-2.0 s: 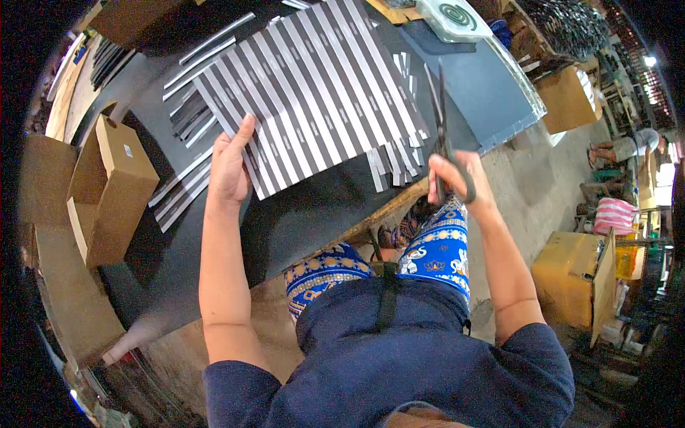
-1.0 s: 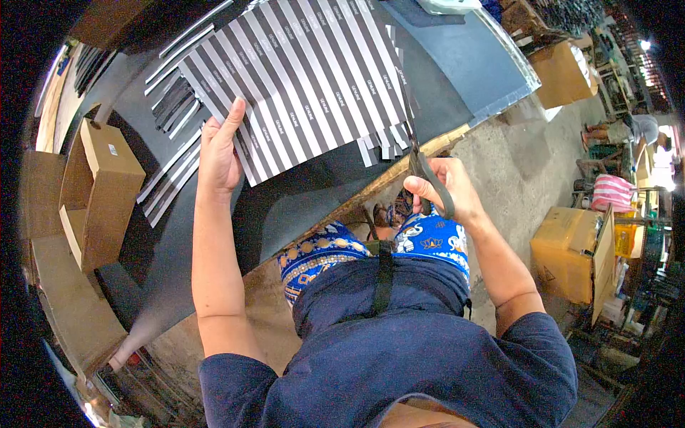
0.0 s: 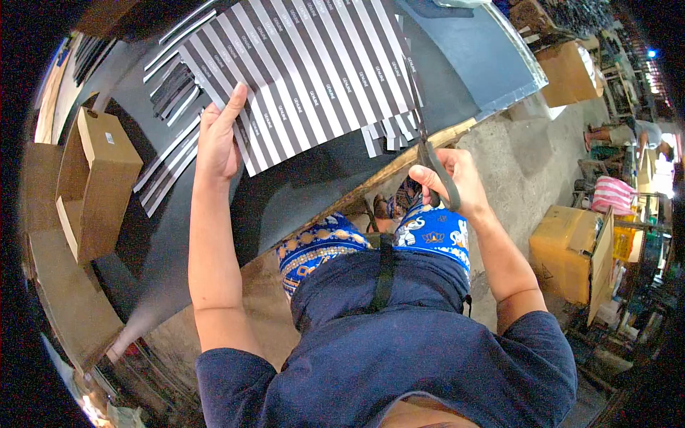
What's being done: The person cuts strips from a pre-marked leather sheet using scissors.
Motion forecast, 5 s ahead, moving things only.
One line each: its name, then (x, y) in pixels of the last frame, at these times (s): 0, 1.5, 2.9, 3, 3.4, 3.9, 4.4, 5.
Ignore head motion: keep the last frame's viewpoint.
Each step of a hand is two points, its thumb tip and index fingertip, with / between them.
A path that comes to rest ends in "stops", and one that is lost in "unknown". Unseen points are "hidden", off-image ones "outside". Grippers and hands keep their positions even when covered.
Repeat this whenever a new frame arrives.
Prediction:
large black scissors: (425, 144) (423, 142) (425, 121) (425, 119) (423, 116) (421, 113) stops
right hand: (408, 170)/(421, 181) (409, 167)/(427, 183) (407, 141)/(414, 153) (405, 138)/(414, 152) (403, 134)/(412, 148) (403, 130)/(415, 148) stops

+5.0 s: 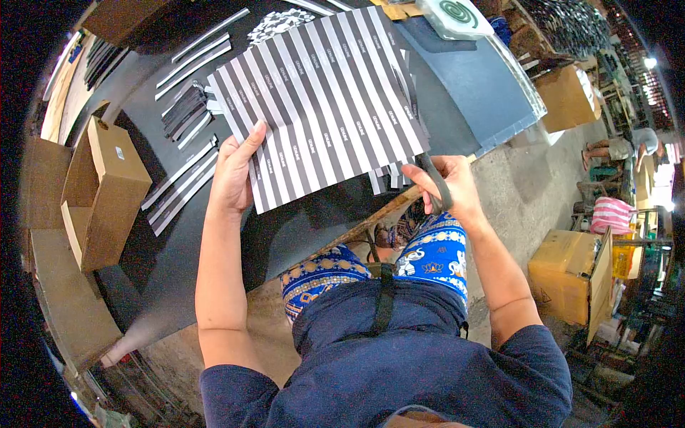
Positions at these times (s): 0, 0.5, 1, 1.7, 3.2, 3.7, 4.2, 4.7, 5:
black and white striped leather sheet: (319, 109) (319, 110) (322, 117) (328, 113) (325, 113) (325, 113) (333, 125) stops
large black scissors: (422, 152) (421, 151) (422, 143) (424, 126) (429, 140) (428, 140) (421, 109) stops
left hand: (260, 123)/(274, 125) (261, 123)/(275, 125) (266, 126)/(277, 127) (268, 126)/(280, 129) (266, 125)/(279, 130) (266, 126)/(279, 129) (276, 133)/(288, 135) unknown
right hand: (407, 169)/(421, 188) (407, 169)/(423, 189) (406, 163)/(417, 178) (411, 144)/(415, 155) (411, 146)/(418, 160) (414, 150)/(416, 158) (406, 128)/(410, 132) (404, 121)/(405, 128) (404, 121)/(406, 129)

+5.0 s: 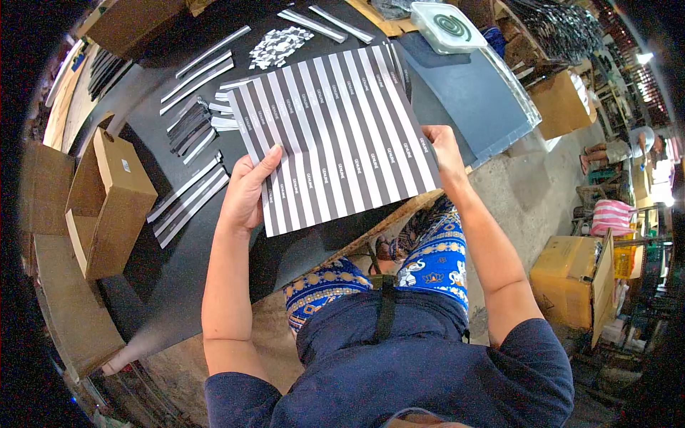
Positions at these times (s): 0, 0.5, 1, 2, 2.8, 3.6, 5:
black and white striped leather sheet: (333, 141) (332, 140) (333, 139) (303, 125) (311, 131) stops
large black scissors: (415, 121) (415, 122) (415, 123) (425, 202) (413, 204) stops
right hand: (401, 137)/(404, 145) (402, 139)/(404, 145) (403, 139)/(404, 145) (414, 231)/(422, 237) (400, 233)/(413, 239) (400, 231)/(414, 239) (400, 226)/(414, 234)

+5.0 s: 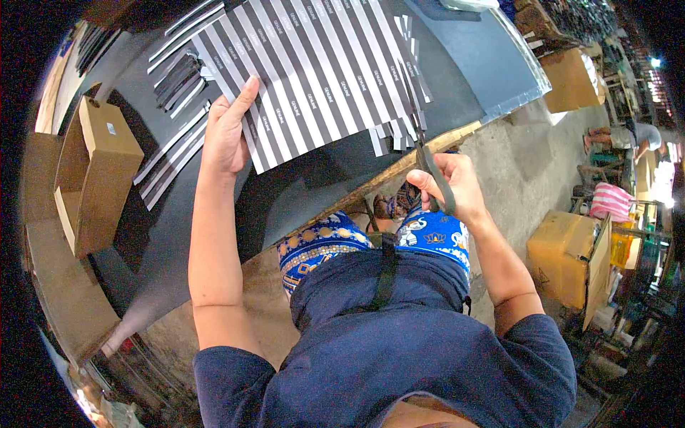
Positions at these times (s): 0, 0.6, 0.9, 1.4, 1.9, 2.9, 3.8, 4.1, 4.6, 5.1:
large black scissors: (423, 148) (422, 146) (421, 146) (420, 145) (425, 131) (424, 119) (422, 115) stops
left hand: (254, 79)/(269, 78) (255, 81)/(268, 81) (254, 81)/(268, 80) (253, 81)/(267, 80) (267, 85)/(278, 85) stops
right hand: (406, 176)/(420, 187) (407, 172)/(425, 188) (406, 171)/(423, 187) (406, 171)/(425, 188) (405, 153)/(413, 165) (403, 136)/(415, 152) (403, 134)/(416, 151) (403, 133)/(419, 153) stops

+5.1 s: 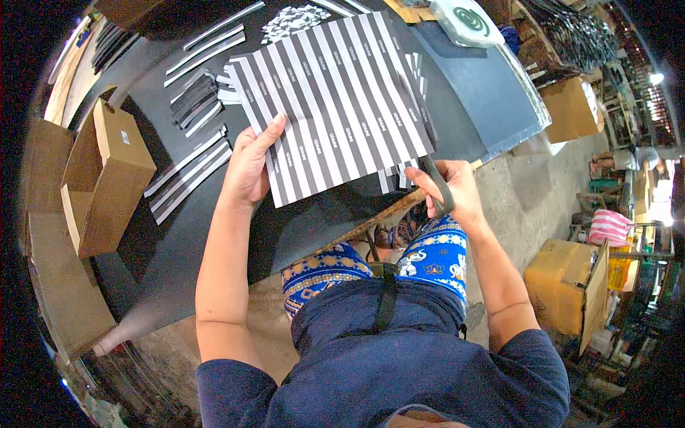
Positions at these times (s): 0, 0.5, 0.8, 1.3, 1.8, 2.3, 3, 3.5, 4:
black and white striped leather sheet: (333, 108) (334, 109) (340, 121) stops
large black scissors: (425, 155) (424, 153) (432, 144) (432, 133) (433, 133) (433, 137) stops
left hand: (282, 117)/(292, 117) (282, 118)/(294, 118) (292, 125)/(303, 127) stops
right hand: (409, 173)/(425, 194) (409, 172)/(424, 191) (421, 164)/(425, 174) (418, 157)/(419, 167) stops

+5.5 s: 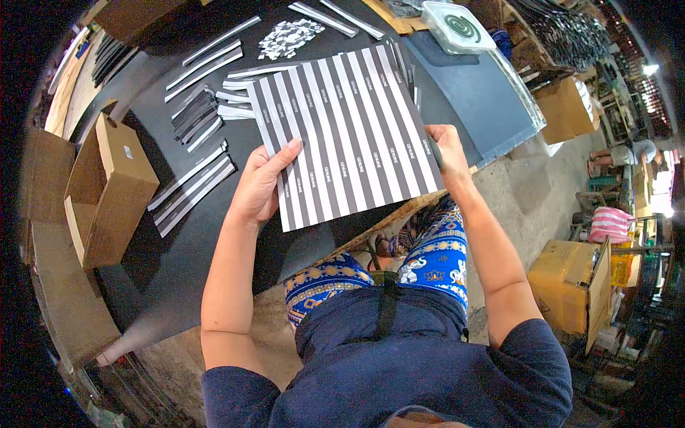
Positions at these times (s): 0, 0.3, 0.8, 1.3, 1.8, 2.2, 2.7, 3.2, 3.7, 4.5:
black and white striped leather sheet: (344, 137) (343, 137) (342, 137) (342, 135) (318, 120) (309, 106) (343, 86) (320, 81) (335, 89) (339, 94)
large black scissors: (421, 123) (420, 123) (420, 124) (429, 137) (431, 137) (446, 199) (441, 211) (435, 218) (440, 207) (433, 183)
left hand: (296, 143)/(306, 143) (295, 142)/(305, 143) (295, 141)/(305, 143) (297, 144)/(304, 152) (280, 134)/(293, 135) (269, 123)/(282, 121) (301, 98)/(312, 97) (285, 96)/(289, 97) (291, 98)/(293, 90) (295, 99)/(301, 94)
right hand: (406, 138)/(407, 142) (406, 139)/(405, 142) (405, 138)/(404, 141) (416, 142)/(419, 138) (421, 152)/(425, 171) (429, 226)/(432, 229) (424, 243)/(430, 244) (419, 242)/(425, 243) (425, 228)/(430, 234) (417, 206)/(422, 214)

